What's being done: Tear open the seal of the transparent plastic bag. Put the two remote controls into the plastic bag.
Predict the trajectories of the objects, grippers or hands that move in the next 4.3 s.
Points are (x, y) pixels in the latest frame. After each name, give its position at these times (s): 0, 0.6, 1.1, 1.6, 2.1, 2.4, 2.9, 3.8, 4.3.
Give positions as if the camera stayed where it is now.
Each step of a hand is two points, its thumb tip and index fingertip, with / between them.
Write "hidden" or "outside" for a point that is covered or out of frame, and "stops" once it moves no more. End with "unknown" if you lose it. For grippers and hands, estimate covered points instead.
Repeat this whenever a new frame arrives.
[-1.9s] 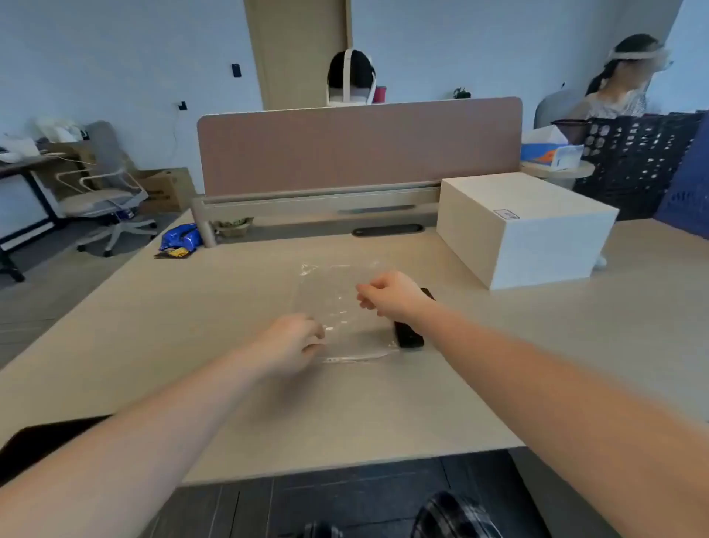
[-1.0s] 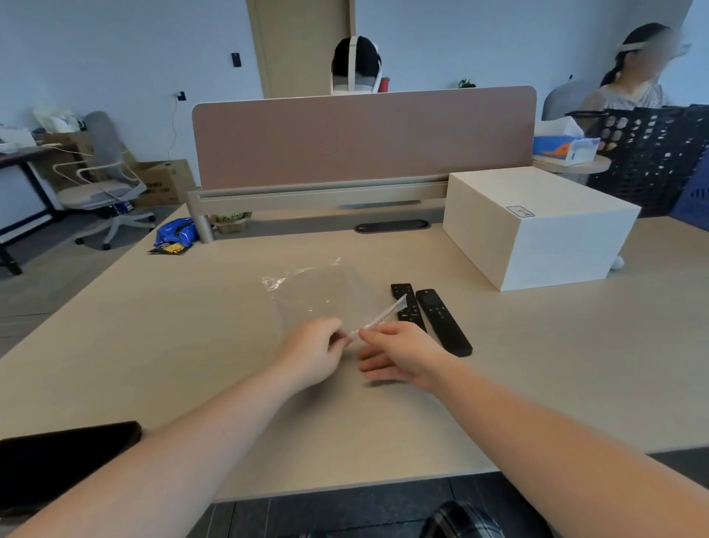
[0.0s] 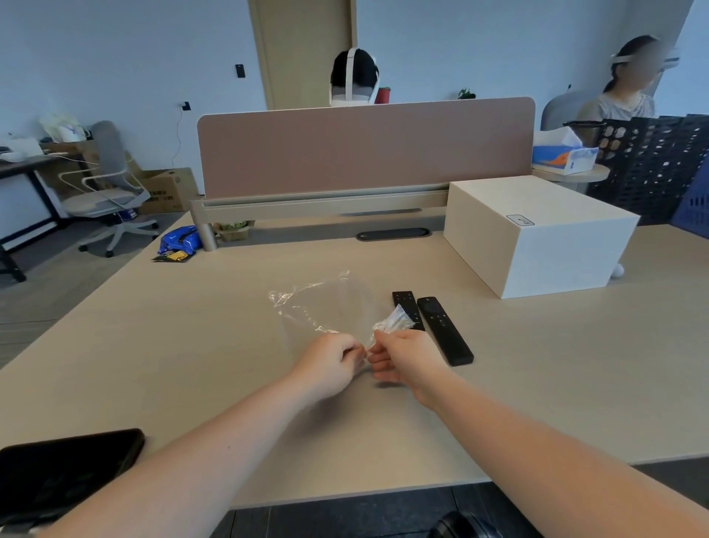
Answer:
transparent plastic zip bag: (332, 319) (319, 333) (316, 344) (313, 346) (311, 345) (303, 348) (327, 339) (331, 328) (343, 325)
left hand: (358, 351)/(353, 372) (359, 343)/(354, 360) (370, 341)/(378, 351) (367, 337)/(364, 357) (369, 346)/(365, 355) (366, 341)/(362, 352) (357, 331)/(362, 343) (326, 305)/(334, 314) (323, 314)/(322, 298)
right hand: (373, 334)/(369, 350) (371, 331)/(373, 341) (367, 327)/(369, 346) (370, 331)/(373, 350) (379, 340)/(376, 358) (376, 334)/(371, 345) (371, 329)/(379, 339) (386, 334)/(393, 351) (411, 335)/(421, 341)

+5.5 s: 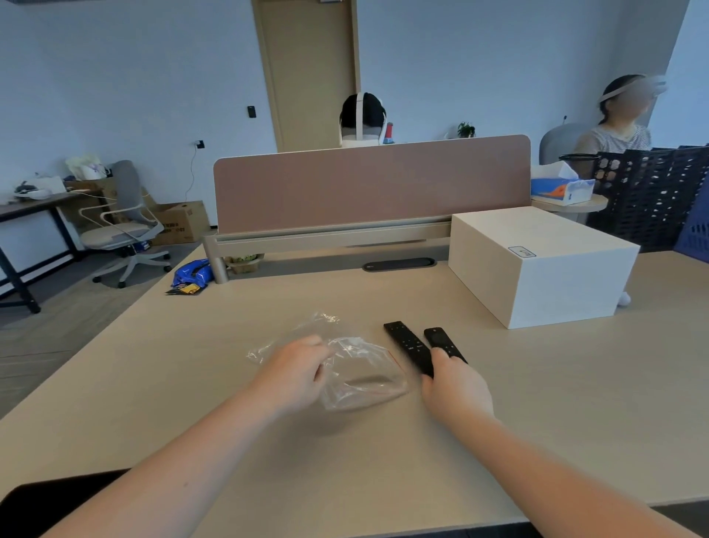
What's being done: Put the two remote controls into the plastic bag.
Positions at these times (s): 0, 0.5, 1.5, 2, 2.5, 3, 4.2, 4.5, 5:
transparent plastic zip bag: (336, 362) (316, 339) (323, 354) (326, 359) (331, 356) (328, 353) (307, 354) stops
black square-ended remote control: (412, 348) (380, 322) (329, 346) (318, 337) (320, 337) (321, 337) (312, 334) stops
black round-ended remote control: (448, 349) (448, 349) (448, 349) (448, 349) (453, 357) (390, 373) (311, 362) (284, 352) (276, 343)
left hand: (322, 362)/(334, 358) (303, 338)/(312, 315) (339, 356)/(358, 344) (336, 358)/(343, 358) (329, 358)/(343, 339) (322, 355)/(337, 331) (301, 368)/(320, 345) (299, 371)/(318, 348) (305, 363)/(327, 357)
right hand: (433, 368)/(435, 361) (426, 341)/(419, 326) (367, 371)/(358, 370) (398, 355)/(387, 347) (462, 368)/(458, 348) (400, 381)/(395, 370) (341, 386)/(351, 382) (343, 379)/(328, 375) (365, 378)/(342, 369)

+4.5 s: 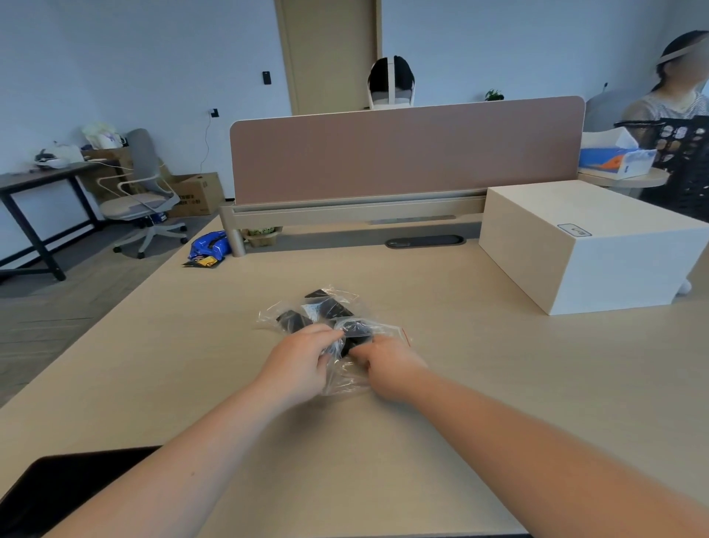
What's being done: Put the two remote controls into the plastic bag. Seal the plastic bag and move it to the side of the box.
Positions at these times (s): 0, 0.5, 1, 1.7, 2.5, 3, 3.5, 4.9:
transparent plastic zip bag: (332, 335) (337, 335) (348, 345) (345, 339) stops
left hand: (323, 353)/(343, 329) (331, 345)/(355, 339) (348, 385)/(331, 394) (354, 402)/(342, 397) (314, 399)/(333, 365) (344, 363)/(332, 373) (344, 359)/(340, 365) (330, 373)/(332, 382)
right hand: (370, 362)/(353, 357) (395, 362)/(368, 351) (432, 354)/(417, 350) (417, 314)/(410, 302) (379, 346)/(366, 317) (351, 354)/(344, 352) (346, 356)/(340, 354) (421, 349)/(429, 365)

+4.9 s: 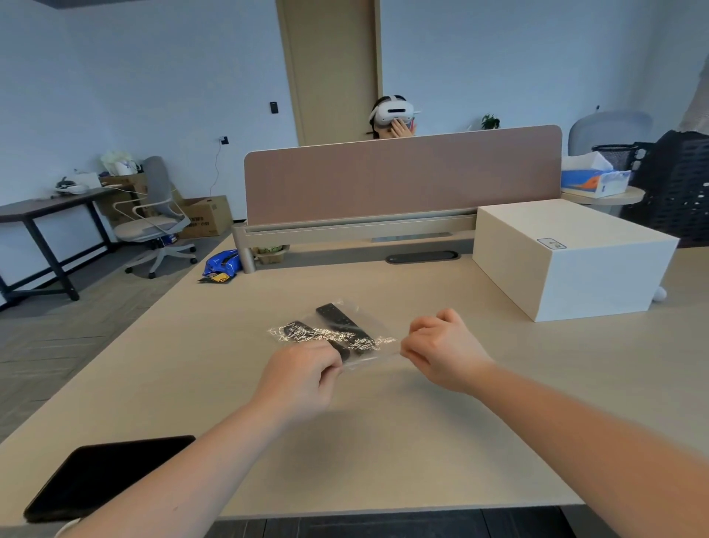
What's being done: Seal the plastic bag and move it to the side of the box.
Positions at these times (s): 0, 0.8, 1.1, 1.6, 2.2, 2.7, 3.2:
transparent plastic zip bag: (346, 338) (351, 344) (351, 349) (356, 363) (419, 319) (462, 297) (459, 299)
black square-ended remote control: (345, 326) (349, 329) (348, 327) (349, 327) (411, 297) (468, 277) (471, 276)
black round-ended remote control: (315, 338) (319, 342) (319, 344) (318, 342) (397, 302) (450, 279) (455, 280)
left hand: (333, 368)/(335, 376) (337, 386)/(337, 393) (343, 390)/(338, 393) (337, 374)/(318, 344) (408, 329)/(394, 303) (452, 301)/(451, 279) (448, 305)/(439, 284)
right hand: (414, 350)/(421, 364) (450, 345)/(454, 345) (467, 360)/(453, 352) (397, 341)/(402, 326) (471, 319)/(450, 302) (510, 297)/(500, 290) (504, 299)/(499, 296)

